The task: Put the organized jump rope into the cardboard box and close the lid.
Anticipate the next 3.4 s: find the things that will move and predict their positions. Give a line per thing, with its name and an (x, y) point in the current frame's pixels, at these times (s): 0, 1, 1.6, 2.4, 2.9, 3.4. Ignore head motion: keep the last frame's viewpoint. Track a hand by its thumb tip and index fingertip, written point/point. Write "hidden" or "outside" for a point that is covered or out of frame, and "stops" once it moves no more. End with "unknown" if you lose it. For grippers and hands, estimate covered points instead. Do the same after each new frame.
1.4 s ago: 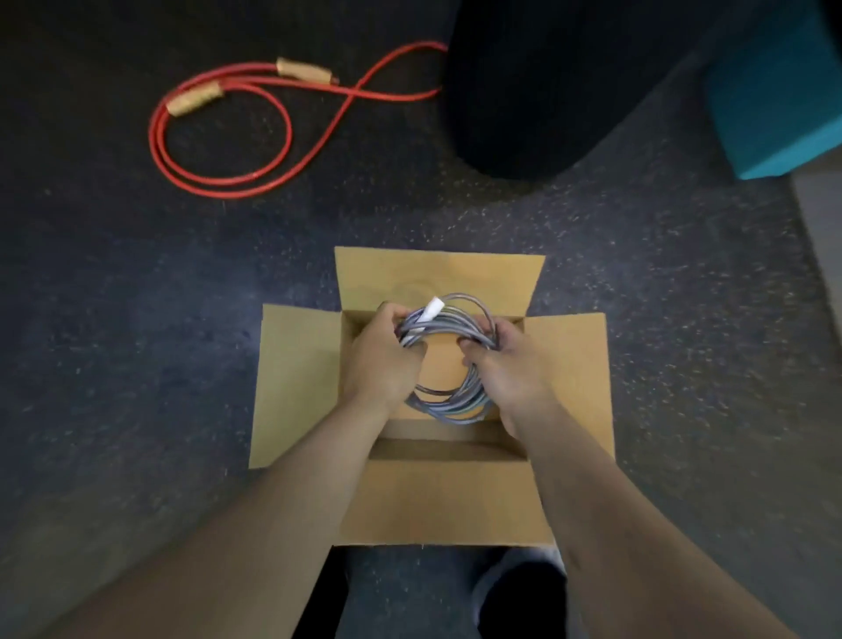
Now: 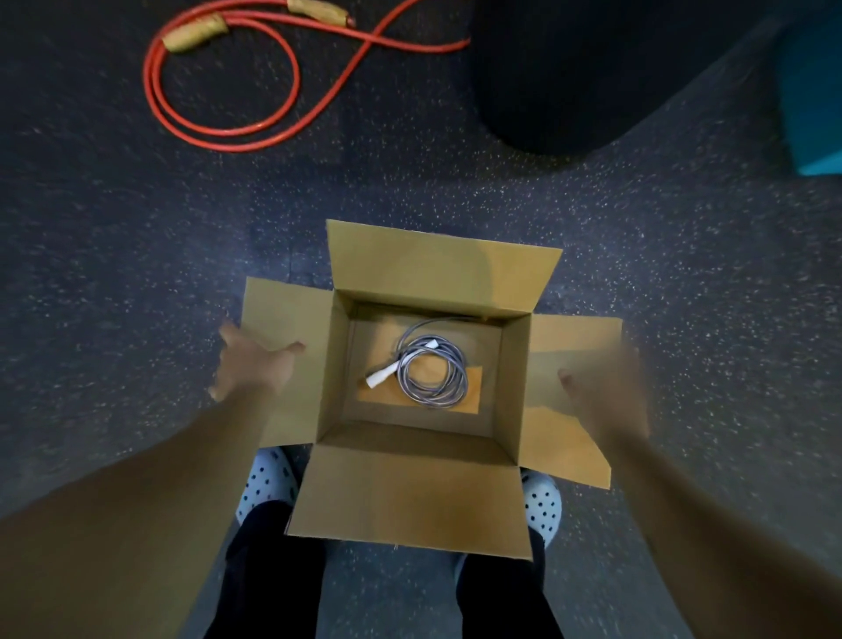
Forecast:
left hand: (304, 341)/(236, 328) (430, 428)/(409, 363) (408, 567)/(430, 498) (434, 460)/(435, 389) (414, 384)/(400, 331) (419, 371)/(406, 317)
right hand: (557, 372)/(630, 350) (457, 352)/(456, 314) (449, 298)/(463, 272) (440, 344)/(451, 320) (435, 375)/(456, 334) (444, 371)/(457, 331)

